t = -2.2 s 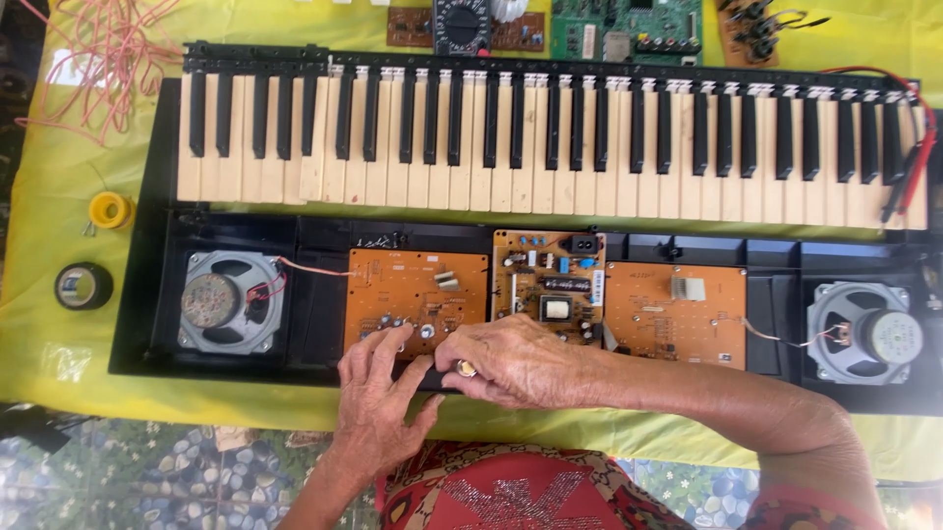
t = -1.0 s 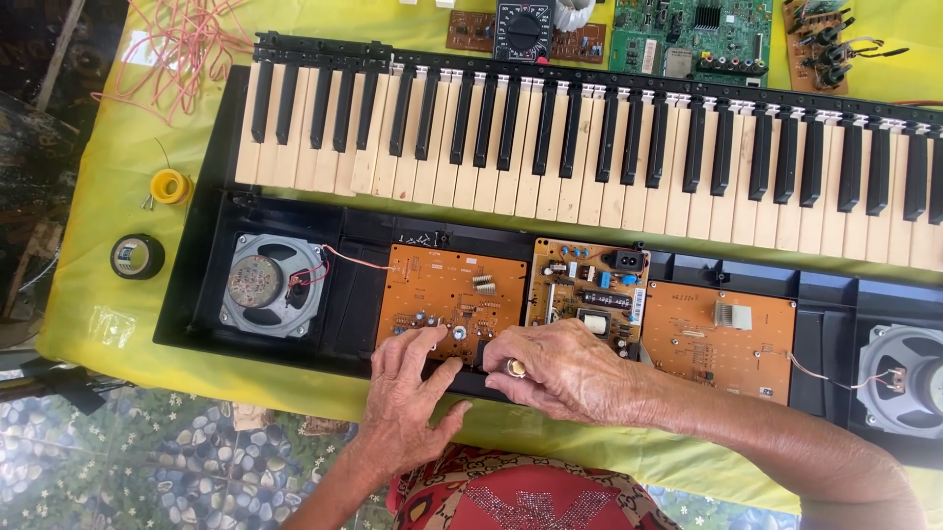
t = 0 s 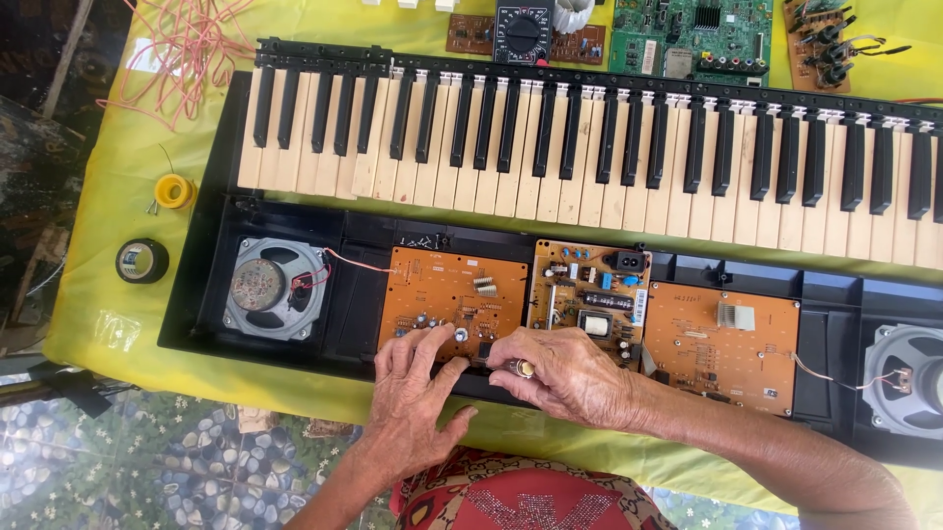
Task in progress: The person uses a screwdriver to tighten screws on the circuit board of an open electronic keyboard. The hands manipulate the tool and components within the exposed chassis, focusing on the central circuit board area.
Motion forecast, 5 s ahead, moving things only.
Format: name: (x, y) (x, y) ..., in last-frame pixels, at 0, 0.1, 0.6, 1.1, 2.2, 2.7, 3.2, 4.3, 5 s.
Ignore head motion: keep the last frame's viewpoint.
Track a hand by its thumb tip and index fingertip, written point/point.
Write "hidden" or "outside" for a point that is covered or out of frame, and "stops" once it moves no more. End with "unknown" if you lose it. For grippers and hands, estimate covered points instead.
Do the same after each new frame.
clear-handled screwdriver with brass cap: (516, 367) (517, 368) (518, 375) (522, 380) (522, 397) (528, 386) (494, 399) (528, 380) (515, 379)
left hand: (471, 409)/(461, 362) (471, 408)/(461, 362) (471, 405)/(459, 362) (477, 406)/(461, 363) (481, 401)/(462, 362) (482, 397)/(460, 361) (484, 401)/(484, 358) (485, 402)/(456, 366) (495, 401)/(463, 369)
right hand: (493, 379)/(495, 360) (494, 380)/(496, 361) (498, 388)/(499, 371) (499, 390)/(501, 371) (501, 406)/(508, 387) (506, 394)/(511, 378) (465, 419)/(463, 390) (512, 396)/(510, 372) (498, 384)/(494, 370)

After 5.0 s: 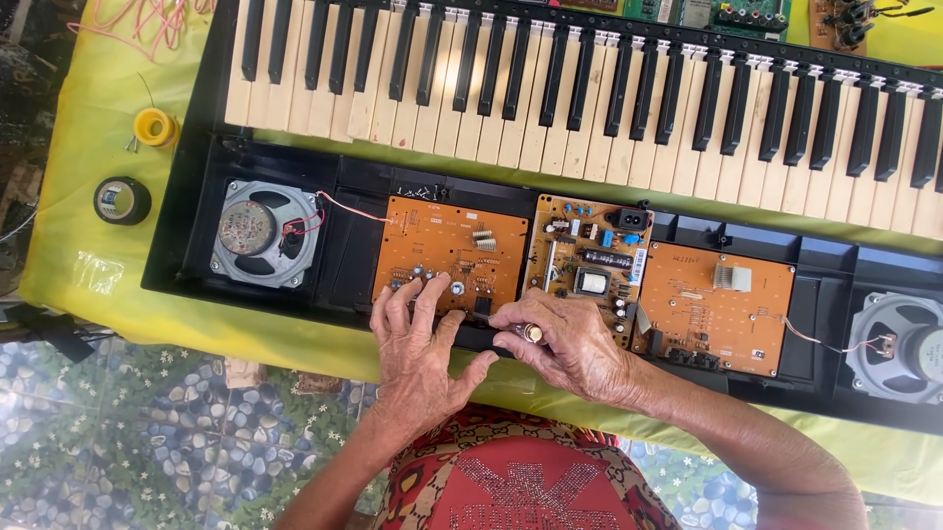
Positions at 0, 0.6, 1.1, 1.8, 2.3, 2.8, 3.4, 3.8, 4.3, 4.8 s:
clear-handled screwdriver with brass cap: (516, 330) (528, 327) (515, 336) (519, 340) (523, 341) (508, 320) (516, 319) (483, 321) (447, 304) (505, 295)
right hand: (498, 333)/(495, 320) (510, 331)/(511, 318) (503, 342)/(501, 325) (504, 353)/(503, 334) (512, 355)/(516, 330) (485, 328)/(492, 310) (493, 330)/(496, 311) (462, 326)/(470, 313) (433, 314)/(448, 284) (483, 309)/(485, 291)

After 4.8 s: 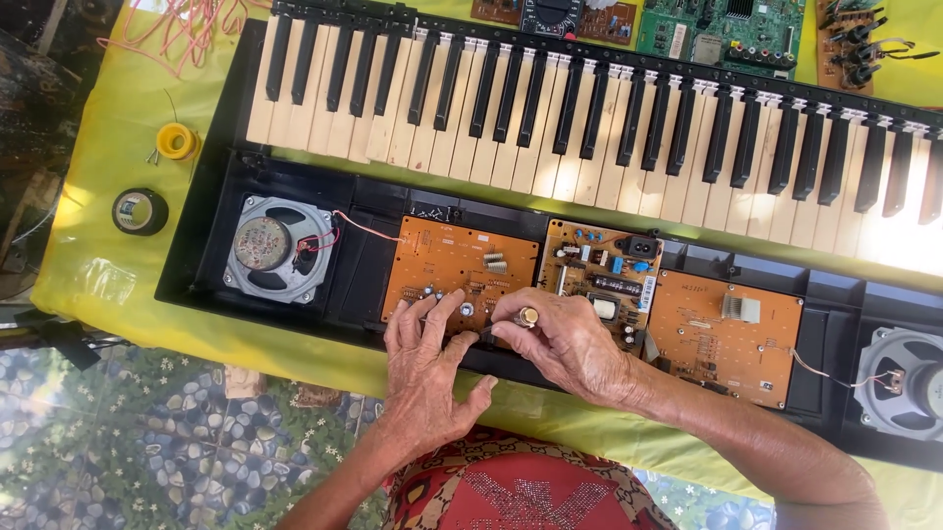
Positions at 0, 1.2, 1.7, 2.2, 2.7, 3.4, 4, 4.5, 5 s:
clear-handled screwdriver with brass cap: (519, 319) (522, 330) (545, 330) (553, 329) (541, 324) (533, 337) (636, 337) (666, 365) (657, 374)
left hand: (492, 375)/(473, 338) (491, 369)/(471, 340) (483, 353)/(479, 336) (478, 349)/(465, 339) (465, 358)/(466, 342) (463, 334)/(473, 337) (480, 325)/(472, 331) (471, 332)/(463, 327) (477, 334)/(465, 332)
right hand: (496, 332)/(499, 314) (509, 337)/(511, 319) (540, 332)/(533, 320) (543, 330)/(546, 306) (535, 323)/(534, 313) (523, 335)/(521, 328) (646, 329)/(641, 328) (684, 363)/(673, 355) (680, 372)/(664, 367)

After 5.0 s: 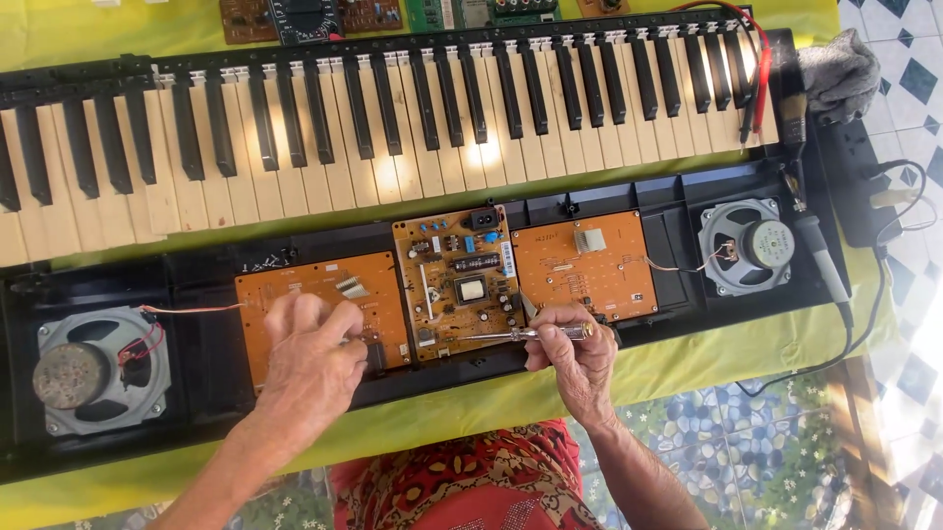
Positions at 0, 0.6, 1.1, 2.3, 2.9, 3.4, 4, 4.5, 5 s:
clear-handled screwdriver with brass cap: (530, 334) (529, 333) (536, 329) (530, 335) (413, 342) (381, 350) (395, 349) (389, 357) (356, 368)
left hand: (367, 362)/(353, 367) (363, 360)/(356, 358) (371, 344)/(364, 349) (362, 365)/(357, 359) (354, 356)/(346, 362) (347, 369)/(342, 375) (360, 345)/(352, 337) (358, 362)/(346, 365) (338, 373)/(337, 350)
right hand: (548, 325)/(535, 324) (543, 325)/(537, 325) (549, 319)/(541, 321) (548, 329)/(539, 324) (413, 345)/(405, 336) (359, 358)/(365, 348) (377, 366)/(371, 355) (372, 368)/(362, 358) (343, 380)/(342, 368)

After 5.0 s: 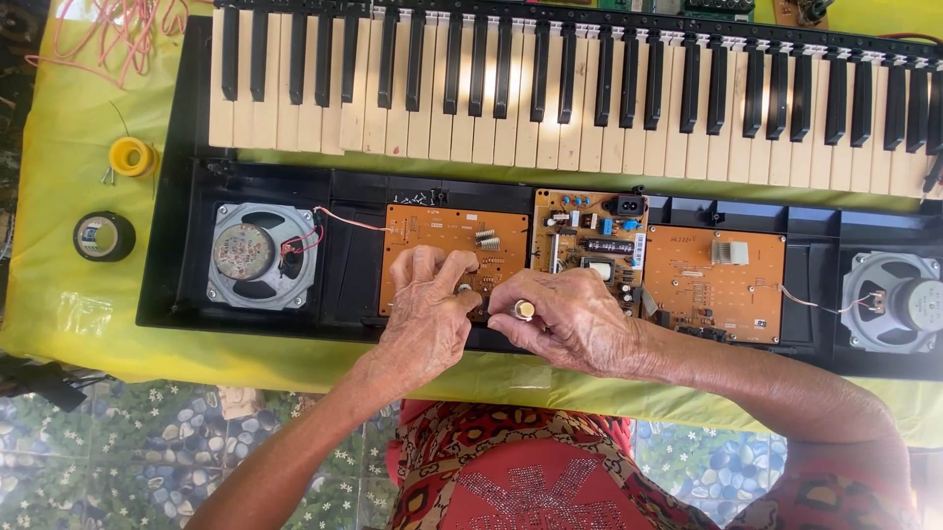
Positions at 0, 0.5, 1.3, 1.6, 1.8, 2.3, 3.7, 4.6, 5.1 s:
left hand: (466, 316)/(477, 294) (456, 317)/(468, 314) (456, 329)/(460, 327) stops
right hand: (500, 318)/(501, 307) (493, 319)/(495, 309) (485, 323)/(484, 313) (484, 323)/(483, 314) (486, 321)/(489, 313) (478, 328)/(476, 314) (490, 332)/(492, 315) (495, 326)/(496, 316) (499, 323)/(492, 316)

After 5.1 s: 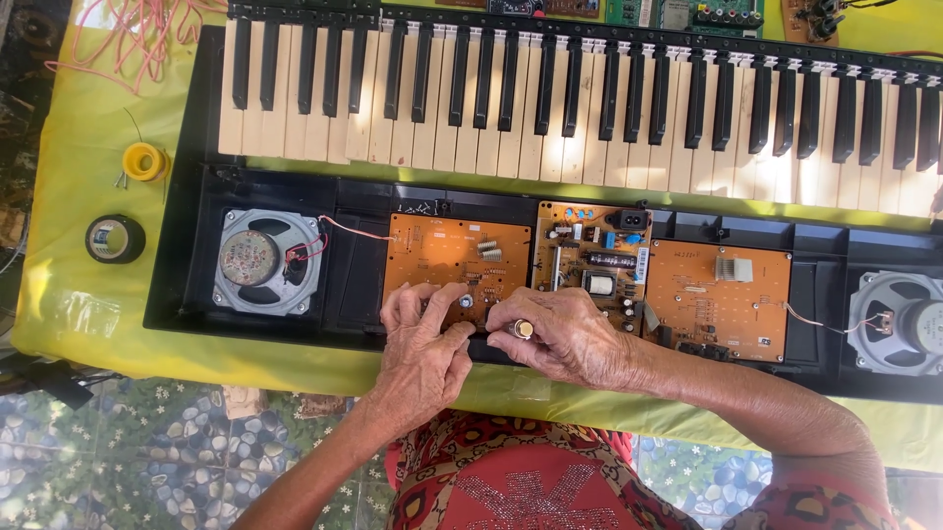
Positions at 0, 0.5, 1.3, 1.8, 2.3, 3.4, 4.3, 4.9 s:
clear-handled screwdriver with brass cap: (514, 330) (523, 327) (521, 324) (519, 311) (520, 346) (523, 339) stops
right hand: (497, 336)/(490, 328) (501, 337)/(501, 324) (498, 340)/(499, 321) (505, 324)/(500, 315) (506, 358)/(495, 347) (510, 356)/(503, 338) (509, 359)/(504, 335) (498, 349)/(499, 334)

